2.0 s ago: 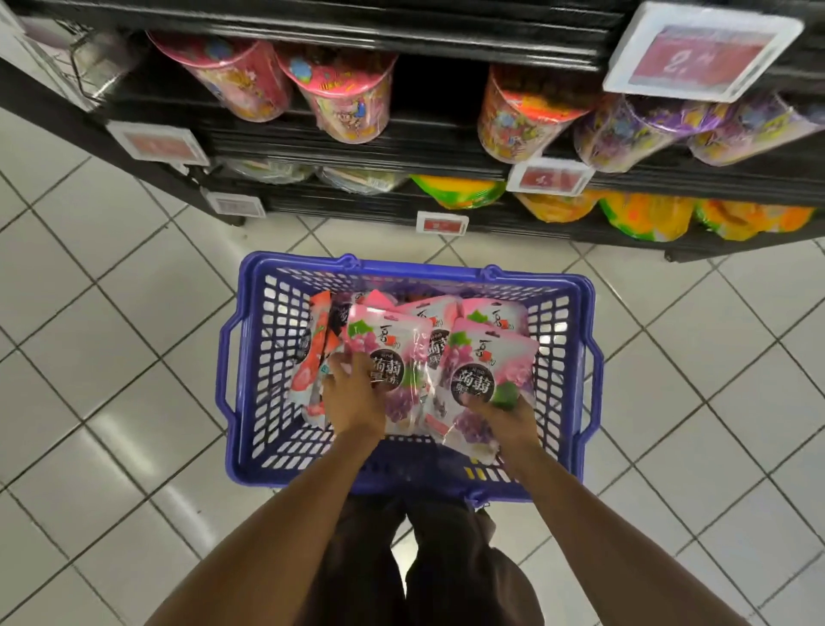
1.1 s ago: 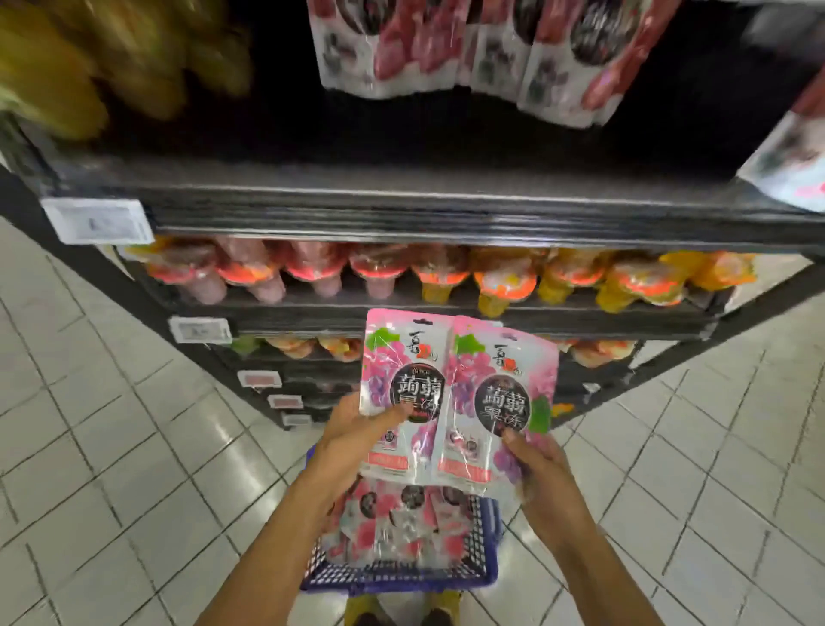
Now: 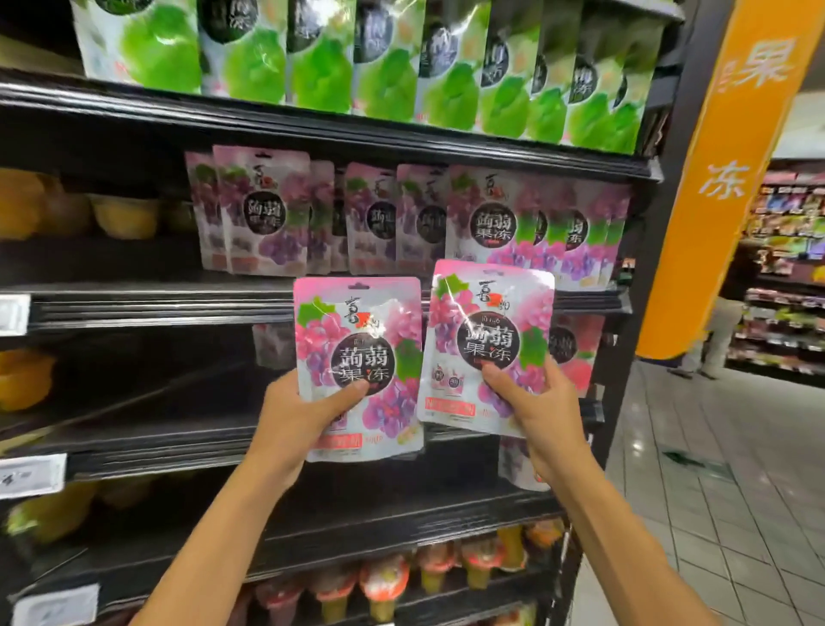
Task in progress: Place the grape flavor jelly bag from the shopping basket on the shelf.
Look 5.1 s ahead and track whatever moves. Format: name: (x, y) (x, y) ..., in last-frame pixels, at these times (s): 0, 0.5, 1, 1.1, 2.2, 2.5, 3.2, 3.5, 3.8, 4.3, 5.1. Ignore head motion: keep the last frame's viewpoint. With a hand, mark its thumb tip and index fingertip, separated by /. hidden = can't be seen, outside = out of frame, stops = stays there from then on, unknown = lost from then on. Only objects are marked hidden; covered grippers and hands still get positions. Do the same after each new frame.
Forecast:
grape jelly bag: (487, 346) (501, 233) (485, 221) (487, 222) (492, 222) (492, 222) (492, 222) (492, 222) (492, 222) (492, 222) hidden
grape jelly bag: (360, 368) (373, 319) (371, 311) (370, 315) (382, 304) (397, 278) (409, 224) (410, 224) (405, 223) (404, 224) hidden
left hand: (365, 388)/(351, 368) (379, 336)/(367, 320) (383, 330)/(364, 315) (383, 335)/(364, 318) (390, 320)/(370, 308) (401, 288)/(381, 278) (411, 289)/(411, 256) (408, 296)/(408, 258) (400, 293)/(398, 258) (405, 295)/(401, 260) outside
right hand: (485, 368)/(497, 355) (467, 254)/(484, 247) (439, 239)/(466, 226) (440, 244)/(465, 229) (481, 254)/(496, 242) (423, 284)/(424, 286) (423, 242)/(424, 236) (437, 277)/(443, 274) (425, 273)/(440, 269) (430, 274)/(445, 275) (375, 618)/outside

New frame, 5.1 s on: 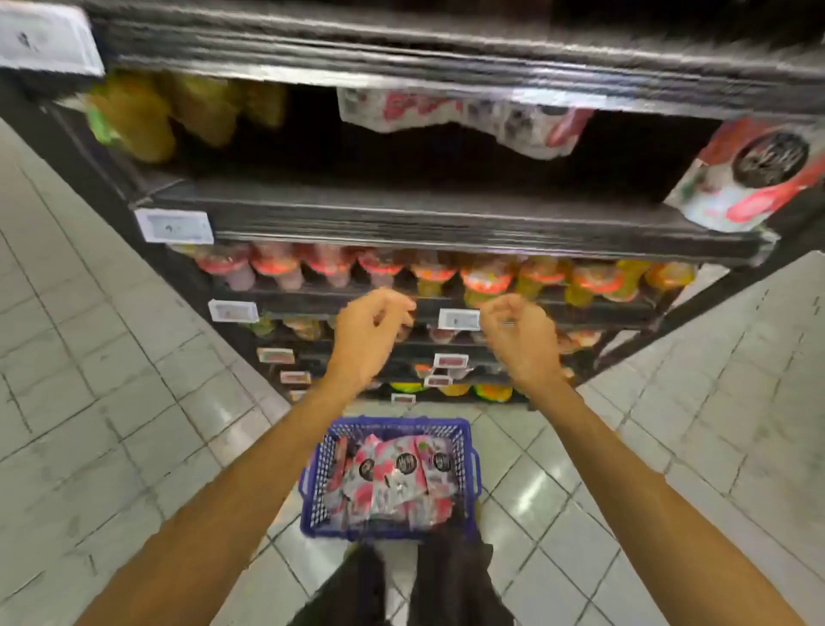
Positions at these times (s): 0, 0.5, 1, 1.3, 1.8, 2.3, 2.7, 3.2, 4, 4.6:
grape jelly bag: (437, 466) (437, 466) (435, 458) (429, 473) (417, 484) (394, 477) (392, 477) (391, 476) (378, 477) (383, 469)
peach jelly bag: hidden hidden hidden hidden (438, 456) (430, 481) (419, 486) (419, 488) (426, 486) hidden
peach jelly bag: (402, 469) (402, 469) (403, 457) (398, 452) (385, 452) (387, 434) (387, 434) (387, 434) (387, 434) hidden
left hand: (396, 306)/(411, 311) (377, 474)/(379, 475) (403, 481)/(397, 476) (405, 466)/(390, 474) (374, 465)/(368, 476) (389, 486)/(383, 475) (388, 487)/(383, 480) (387, 488)/(382, 479) (375, 487)/(369, 480) (386, 468)/(375, 470)
right hand: (486, 308)/(481, 315) (453, 475)/(451, 471) (438, 471)/(446, 469) (416, 483)/(443, 474) (413, 494)/(421, 481) (442, 472)/(446, 479) (418, 477)/(453, 476) (437, 489)/(443, 477) (425, 440)/(434, 446) (428, 468)/(428, 473)

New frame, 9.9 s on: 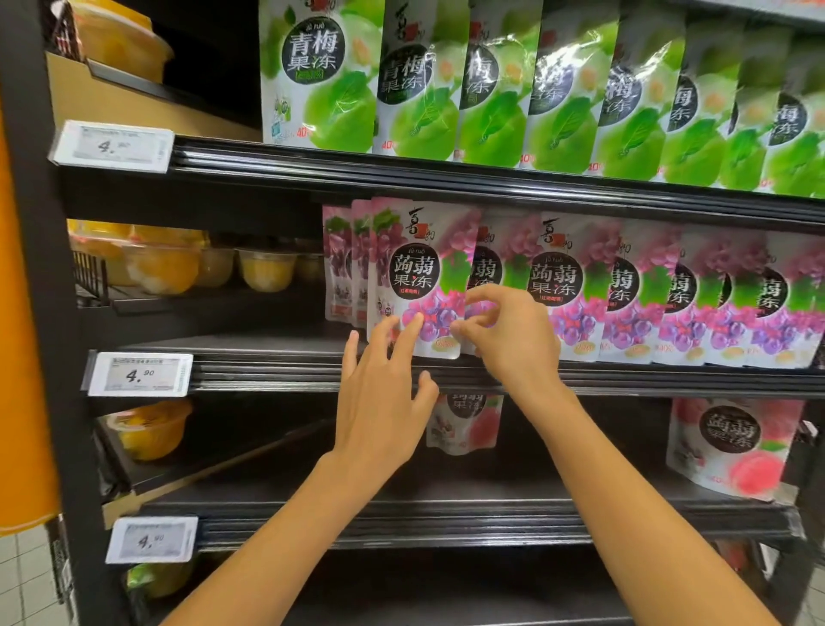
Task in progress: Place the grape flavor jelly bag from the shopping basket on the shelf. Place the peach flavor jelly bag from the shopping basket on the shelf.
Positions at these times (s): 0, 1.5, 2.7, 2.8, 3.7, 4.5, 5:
peach jelly bag: hidden outside outside outside outside outside (778, 516)
peach jelly bag: hidden outside outside outside outside outside (706, 533)
left hand: (426, 367)/(417, 307) outside outside outside outside outside (690, 568)/(642, 531)
right hand: (451, 319)/(460, 297) outside outside outside outside outside (767, 542)/(751, 521)

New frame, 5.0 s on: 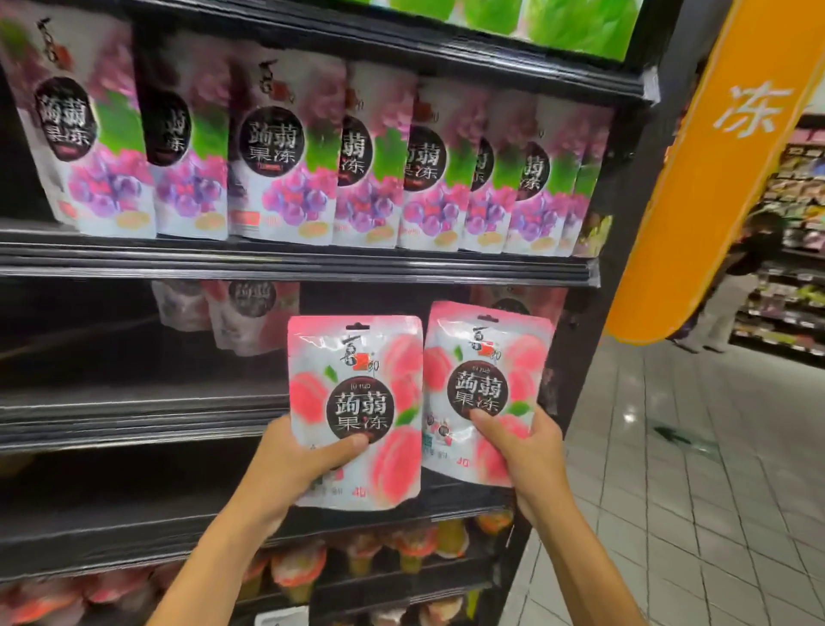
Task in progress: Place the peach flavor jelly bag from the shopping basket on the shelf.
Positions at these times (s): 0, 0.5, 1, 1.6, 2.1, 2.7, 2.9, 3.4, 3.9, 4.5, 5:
peach jelly bag: (481, 394) (471, 343) (463, 334) (470, 333) (483, 332) stops
peach jelly bag: (356, 410) (363, 384) (355, 391) (372, 379) (401, 353) (410, 337) (410, 339) (404, 334) (416, 334) hidden hidden
left hand: (366, 444)/(356, 415) (374, 420)/(361, 393) (361, 425)/(353, 396) (383, 410)/(369, 387) (395, 363)/(351, 337) (412, 378)/(400, 346) (411, 382)/(397, 349) (392, 398)/(389, 348) (408, 398)/(410, 354) outside outside
right hand: (471, 418)/(483, 401) (460, 346)/(478, 338) (465, 361)/(482, 350) (489, 368)/(502, 354) (416, 387)/(419, 368) (424, 369)/(446, 354) (455, 384)/(451, 370) (443, 377)/(442, 364) (454, 374)/(459, 366) outside outside

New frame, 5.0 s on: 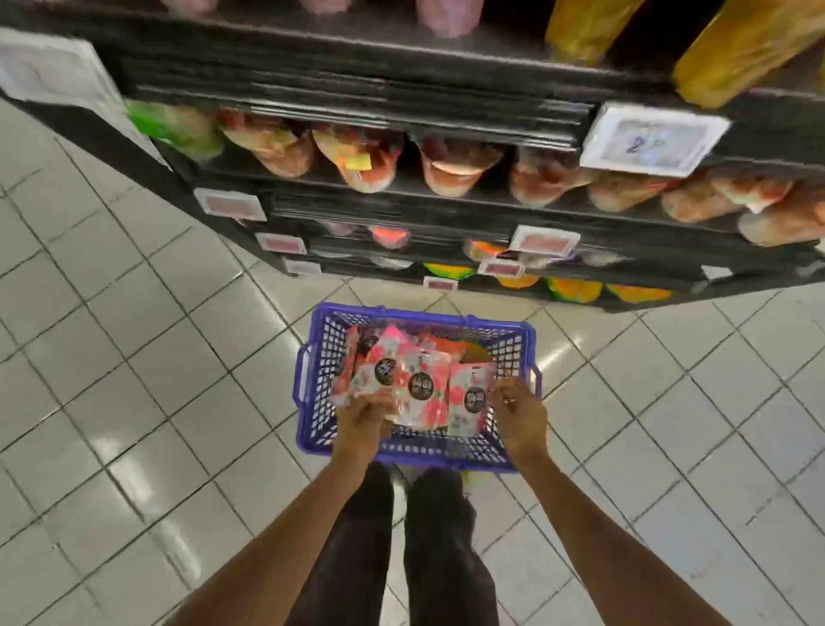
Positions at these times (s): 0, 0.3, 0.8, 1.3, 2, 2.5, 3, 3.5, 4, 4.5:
peach jelly bag: (470, 398) (470, 398) (466, 398) (498, 357) hidden hidden hidden hidden hidden hidden
peach jelly bag: (421, 386) (421, 386) (428, 387) (393, 351) hidden hidden hidden hidden hidden hidden
left hand: (381, 411)/(395, 412) (411, 399)/(401, 398) (427, 396)/(415, 385) (410, 355)/(392, 355) unknown
right hand: (494, 390)/(491, 392) (476, 393)/(485, 394) (457, 392)/(470, 403) (495, 379)/(489, 345) unknown

